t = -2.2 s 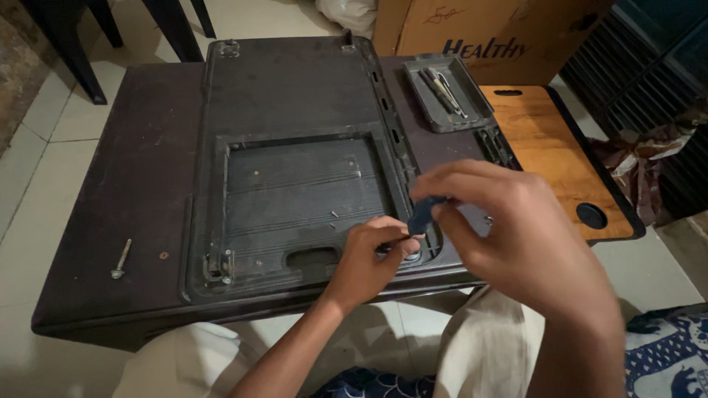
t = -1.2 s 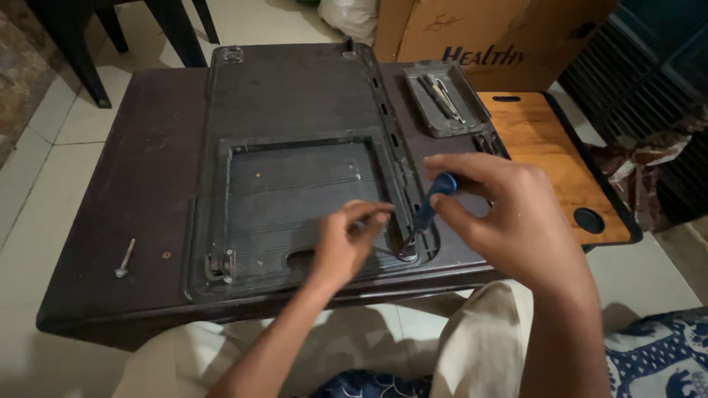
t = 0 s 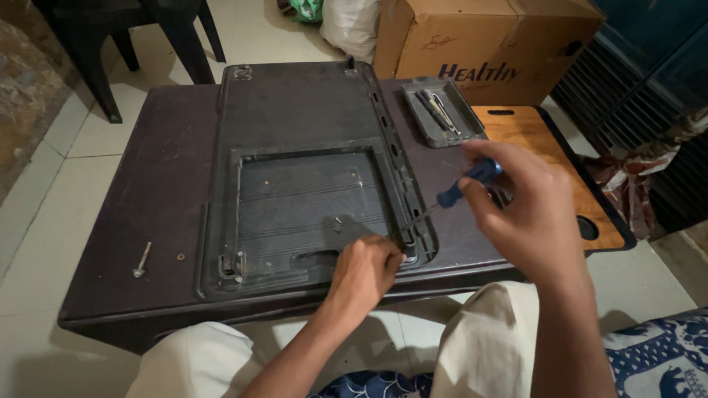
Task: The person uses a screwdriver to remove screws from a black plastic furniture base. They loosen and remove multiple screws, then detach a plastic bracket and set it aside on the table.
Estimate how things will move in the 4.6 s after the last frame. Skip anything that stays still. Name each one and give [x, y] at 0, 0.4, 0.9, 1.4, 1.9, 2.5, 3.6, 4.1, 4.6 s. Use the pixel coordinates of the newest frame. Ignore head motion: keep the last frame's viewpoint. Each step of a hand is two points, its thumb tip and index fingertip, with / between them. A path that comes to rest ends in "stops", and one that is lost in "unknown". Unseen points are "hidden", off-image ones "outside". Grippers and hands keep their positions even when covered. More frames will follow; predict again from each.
blue-handled screwdriver: [449, 197] [459, 188] [461, 188] [461, 189] [465, 202] [442, 217] [470, 191] [312, 208] [278, 257]
black plastic furniture base: [311, 178] [311, 178] [311, 178] [311, 178] [311, 178] [309, 178] [297, 179] [284, 182] [286, 185]
small metal screw: [402, 258] [400, 257] [401, 248] [335, 214] [324, 223] [324, 223] hidden hidden hidden
left hand: [400, 255]/[397, 253] [397, 256]/[394, 255] [389, 255]/[389, 252] [337, 206]/[332, 208] [306, 208]/[309, 201] [231, 218]/[203, 213] [227, 233]/[221, 228] [244, 226]/[223, 222] [244, 221]/[236, 213]
right hand: [465, 184]/[466, 145] [476, 172]/[481, 136] [477, 176]/[477, 141] [474, 175]/[478, 141] [489, 161]/[484, 161] [427, 230]/[438, 209] [452, 189]/[469, 177] [330, 176]/[337, 146] [291, 231]/[296, 196]

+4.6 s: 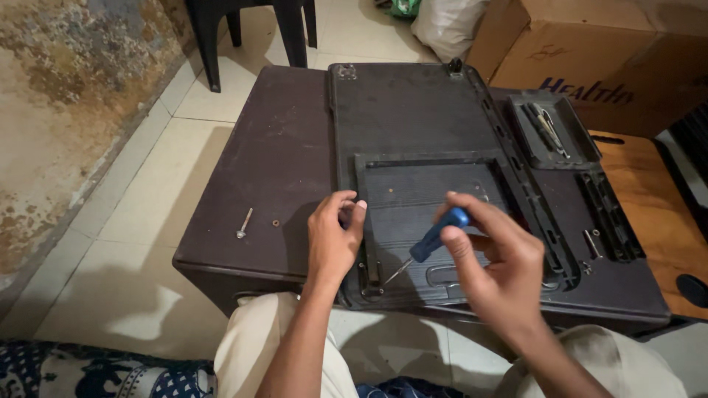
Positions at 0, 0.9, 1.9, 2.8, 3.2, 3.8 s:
blue-handled screwdriver: [424, 249] [407, 260] [403, 282] [399, 255] [402, 258] [413, 257]
left hand: [363, 204]/[353, 195] [367, 210]/[358, 196] [373, 238]/[366, 210] [374, 227]/[392, 216] [398, 250]/[411, 251] [407, 278]/[420, 261]
right hand: [445, 227]/[452, 193] [414, 242]/[416, 213] [439, 224]/[421, 261] [402, 240]/[409, 206] [401, 250]/[401, 220] [407, 268]/[407, 222]

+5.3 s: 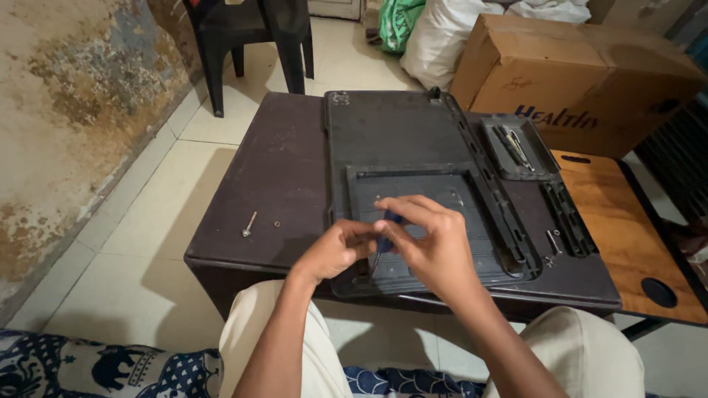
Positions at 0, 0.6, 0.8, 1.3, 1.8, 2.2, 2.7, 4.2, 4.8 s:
blue-handled screwdriver: [384, 240] [385, 238] [390, 239] [384, 240] [386, 236] [398, 238] [397, 246] [401, 249] [403, 248]
left hand: [374, 247]/[390, 236] [389, 259]/[388, 239] [385, 248]/[392, 232] [382, 252]/[385, 234] [391, 259]/[384, 239] [393, 251]/[394, 238] [388, 262]/[392, 257] [350, 219]/[352, 213] [353, 222]/[355, 215]
right hand: [382, 225]/[379, 204] [385, 230]/[382, 197] [388, 231]/[380, 205] [387, 234]/[379, 199] [391, 224]/[389, 198] [405, 218]/[405, 199] [402, 230]/[403, 205] [395, 251]/[400, 204] [386, 253]/[392, 210]

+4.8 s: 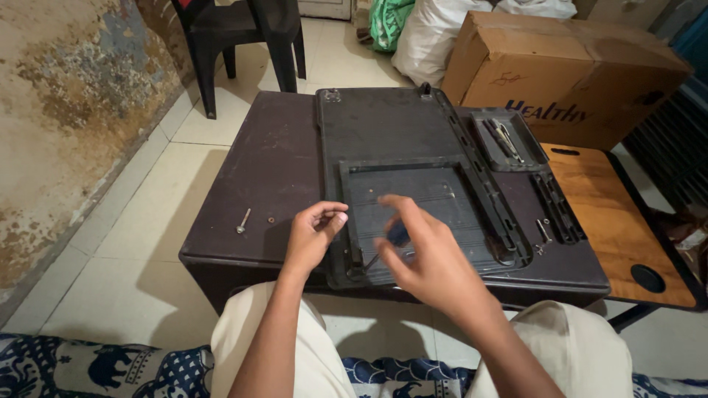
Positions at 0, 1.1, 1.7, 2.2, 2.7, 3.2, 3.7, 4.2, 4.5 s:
blue-handled screwdriver: [393, 238] [394, 241] [395, 240] [397, 241] [400, 240] [403, 240] [452, 214] [486, 208] [501, 207]
small metal screw: hidden hidden hidden [365, 271] [365, 271] [365, 271] [365, 271] [364, 273] [379, 255]
left hand: [345, 216]/[347, 210] [350, 222]/[353, 215] [350, 225]/[354, 216] [351, 226]/[354, 217] [353, 228]/[356, 220] [354, 231]/[358, 222] [365, 274]/[372, 248] [359, 277]/[362, 277] [376, 260]/[376, 258]
right hand: [376, 243]/[381, 201] [384, 244]/[380, 183] [390, 239]/[388, 195] [398, 240]/[408, 170] [394, 237]/[399, 195] [401, 231]/[400, 190] [468, 205]/[473, 167] [505, 197]/[514, 164] [524, 195]/[535, 162]

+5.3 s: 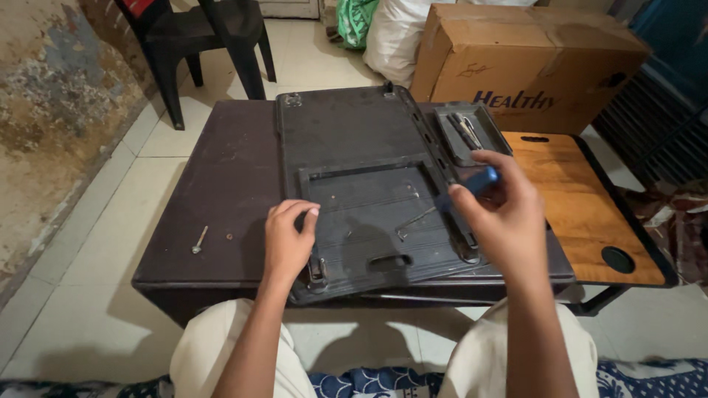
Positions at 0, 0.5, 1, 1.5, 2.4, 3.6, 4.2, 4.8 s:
blue-handled screwdriver: [446, 201] [349, 227] [344, 228] [341, 231] [338, 232] [333, 234] [306, 248] [297, 250]
left hand: [317, 212]/[317, 208] [303, 228]/[302, 221] [303, 229]/[304, 223] [306, 231]/[308, 226] [307, 232]/[308, 226] [306, 233]/[308, 227] [295, 227]/[295, 220] [294, 226]/[295, 220]
right hand: [454, 188]/[472, 158] [352, 215]/[368, 181] [349, 217]/[363, 184] [342, 220]/[356, 187] [342, 222]/[348, 187] [338, 225]/[341, 186] [306, 255]/[294, 213] [293, 256]/[291, 230]

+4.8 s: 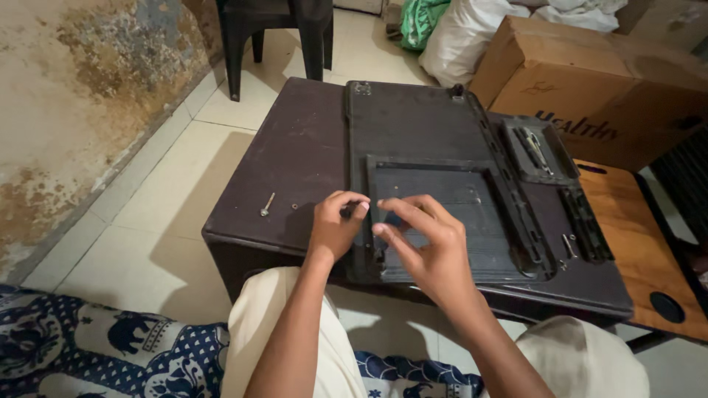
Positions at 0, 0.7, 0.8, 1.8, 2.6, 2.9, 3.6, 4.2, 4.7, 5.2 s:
left hand: [366, 206]/[367, 200] [355, 206]/[379, 209] [357, 208]/[379, 213] [386, 238]/[394, 227] [389, 240]/[393, 224] [387, 234]/[393, 225] [389, 250]/[388, 228] [383, 227]/[387, 217] [390, 238]/[390, 222] [394, 246]/[385, 230]
right hand: [382, 230]/[385, 206] [382, 220]/[379, 198] [382, 219]/[375, 202] [383, 219]/[377, 194] [389, 222]/[386, 195] [398, 223]/[382, 193] [388, 216]/[391, 192] [391, 214]/[378, 185] [390, 206]/[385, 185] [384, 225]/[384, 189]

